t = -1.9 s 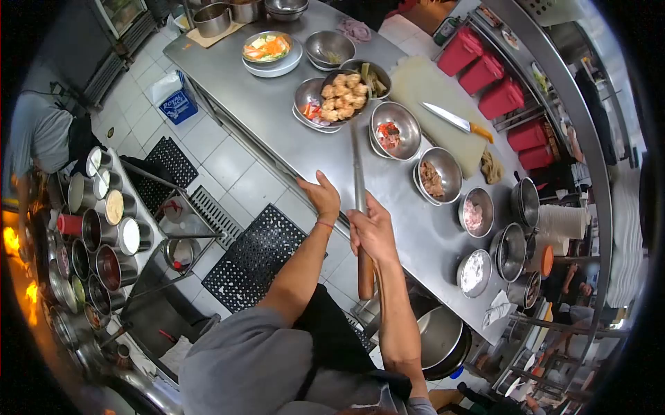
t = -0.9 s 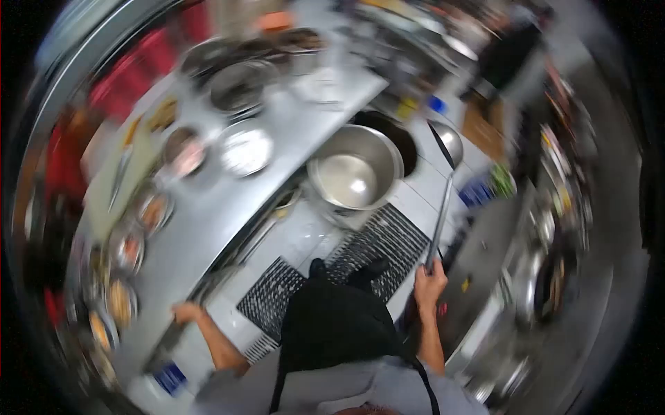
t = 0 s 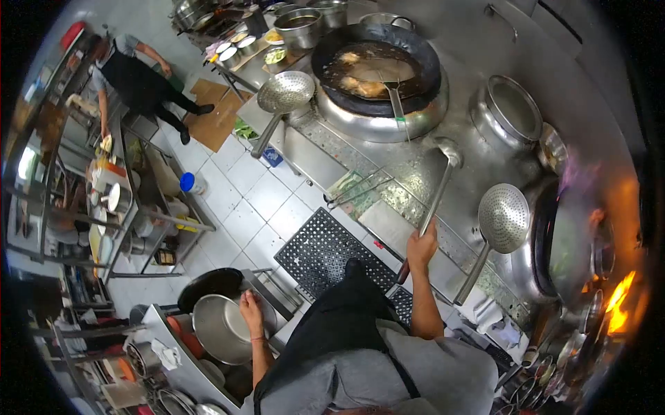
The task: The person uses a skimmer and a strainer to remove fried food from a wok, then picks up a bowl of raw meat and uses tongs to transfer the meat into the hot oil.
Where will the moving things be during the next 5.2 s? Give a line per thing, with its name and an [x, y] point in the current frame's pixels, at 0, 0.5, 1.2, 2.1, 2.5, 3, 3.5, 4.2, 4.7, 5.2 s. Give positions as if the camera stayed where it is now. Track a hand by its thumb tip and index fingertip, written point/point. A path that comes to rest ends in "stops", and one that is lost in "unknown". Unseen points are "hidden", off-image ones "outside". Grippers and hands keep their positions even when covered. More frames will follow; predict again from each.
perforated steel strainer: [283, 96] [283, 96] [266, 69] [338, 71] stops
mesh skimmer with green handle: [384, 76] [384, 76] [376, 58] [461, 169] [456, 163] stops
steel bowl of raw pink meat: outside outside outside outside outside outside outside [208, 361] [209, 257] [304, 167]
metal tongs: [359, 189] [359, 189] [359, 189] [359, 189] hidden hidden hidden [305, 162] [352, 177] [341, 178]
left hand: [247, 292]/[252, 291] [246, 204]/[248, 201] [252, 136]/[253, 126] [268, 95]/[282, 79] [251, 166]/[246, 145] [242, 303]/[236, 296] outside [182, 384]/[178, 378] [208, 285]/[206, 281] [286, 187]/[282, 189]
right hand: [418, 231]/[434, 215] [401, 143]/[408, 127] [361, 144]/[370, 136] [426, 238]/[439, 229] [386, 213]/[387, 210] [350, 178]/[357, 196] [310, 162]/[319, 171] [308, 173]/[308, 177] [365, 197]/[365, 209] [366, 195]/[367, 180]

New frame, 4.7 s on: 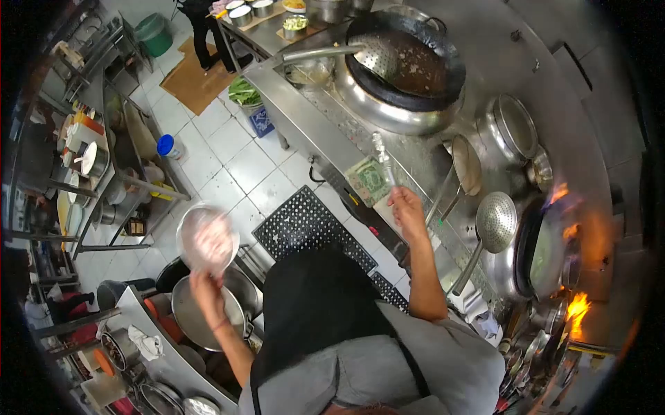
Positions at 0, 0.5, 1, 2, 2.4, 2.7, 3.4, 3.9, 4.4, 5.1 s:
steel bowl of raw pink meat: [207, 238] [344, 148] [308, 116] [319, 98] [332, 105] [349, 100] [328, 106] [352, 106] [339, 113] [356, 109]
metal tongs: [386, 166] [385, 170] [434, 80] [420, 85] [445, 68] [392, 100] [436, 42] [402, 104] [441, 67] [406, 114]
left hand: [205, 270]/[202, 265] [315, 167]/[310, 168] [294, 136]/[290, 137] [301, 124]/[298, 125] [308, 129]/[307, 131] [323, 124]/[318, 127] [307, 131]/[304, 132] [322, 129]/[320, 130] stops
right hand: [394, 188]/[391, 200] [409, 189]/[410, 174] [444, 91]/[448, 83] [438, 98]/[440, 87] [458, 82]/[461, 76] [425, 107]/[423, 92] [448, 57]/[454, 53] [431, 112]/[430, 107] [466, 82]/[466, 72] [434, 119]/[434, 108]

